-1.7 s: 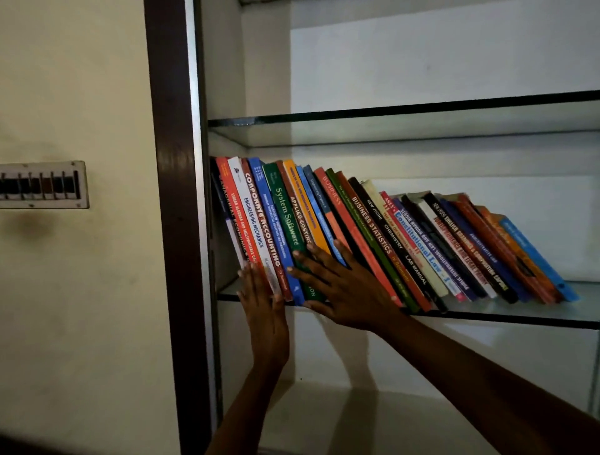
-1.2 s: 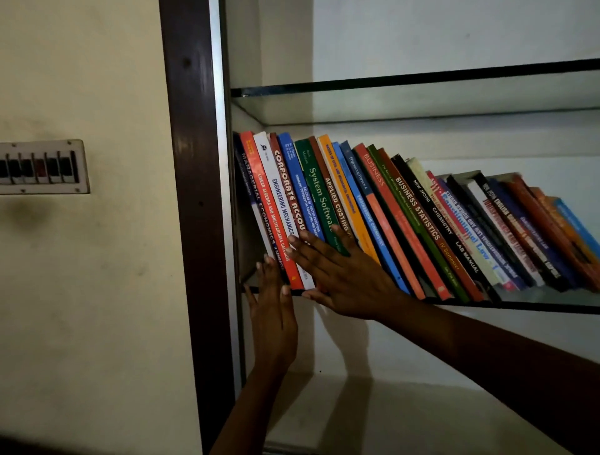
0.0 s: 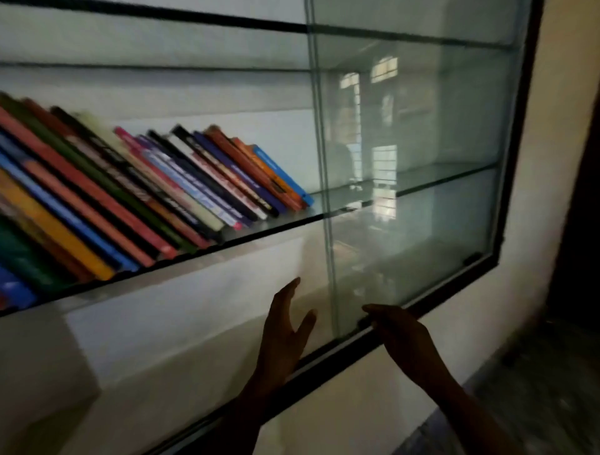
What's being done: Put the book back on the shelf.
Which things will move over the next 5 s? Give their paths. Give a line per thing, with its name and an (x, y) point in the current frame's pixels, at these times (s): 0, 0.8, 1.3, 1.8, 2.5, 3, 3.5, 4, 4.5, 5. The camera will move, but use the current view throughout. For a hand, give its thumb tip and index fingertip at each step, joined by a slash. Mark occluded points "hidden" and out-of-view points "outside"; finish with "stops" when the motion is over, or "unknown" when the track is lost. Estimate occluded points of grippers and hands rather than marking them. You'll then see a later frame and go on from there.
sliding glass cabinet door: (417, 155) (426, 169) (367, 192) (280, 219) (286, 210) (255, 221) (174, 253) (166, 238) (88, 370) hidden
left hand: (318, 307)/(299, 275) (333, 290)/(330, 280) (264, 323)/(261, 316) (227, 361)/(189, 344) (273, 316)/(258, 286) (239, 332)/(221, 301) (189, 354)/(168, 322) (190, 366)/(166, 330) unknown
right hand: (374, 326)/(364, 309) (360, 266)/(366, 240) (321, 309)/(308, 283) (221, 358)/(199, 330) (290, 298)/(283, 265) (255, 317)/(250, 279) (212, 338)/(203, 297) (218, 348)/(199, 310) outside unknown

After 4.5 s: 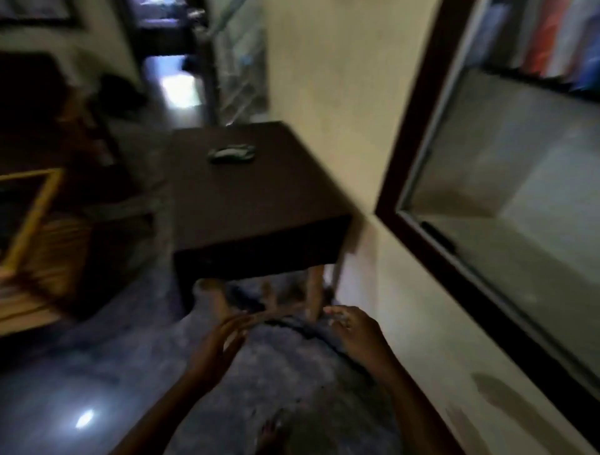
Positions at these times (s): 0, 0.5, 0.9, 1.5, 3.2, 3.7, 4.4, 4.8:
green and white striped cloth: (232, 154) (232, 154) (232, 154) (232, 154) (57, 272) outside outside hidden
left hand: (243, 338)/(251, 323) outside outside (29, 254)/(31, 258) (139, 236)/(135, 239) (74, 341)/(78, 344) outside unknown
right hand: (324, 323)/(317, 312) (85, 425)/(83, 425) (166, 353)/(170, 360) (94, 198)/(96, 201) (41, 266)/(42, 283) unknown

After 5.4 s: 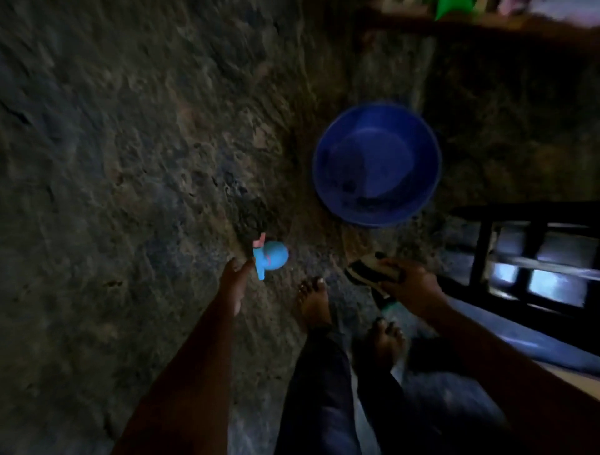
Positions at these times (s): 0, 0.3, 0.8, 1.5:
green and white striped cloth: (373, 276) (378, 266) (419, 195) (433, 170)
blue spray bottle with pink trigger: (271, 255) (272, 253) (347, 186) (364, 172)
left hand: (254, 259)/(245, 258) (271, 257)/(260, 250) (341, 187)/(332, 180) (369, 177)/(363, 173)
right hand: (383, 287)/(382, 262) (390, 290)/(388, 269) (416, 218)/(426, 200) (419, 187)/(444, 178)

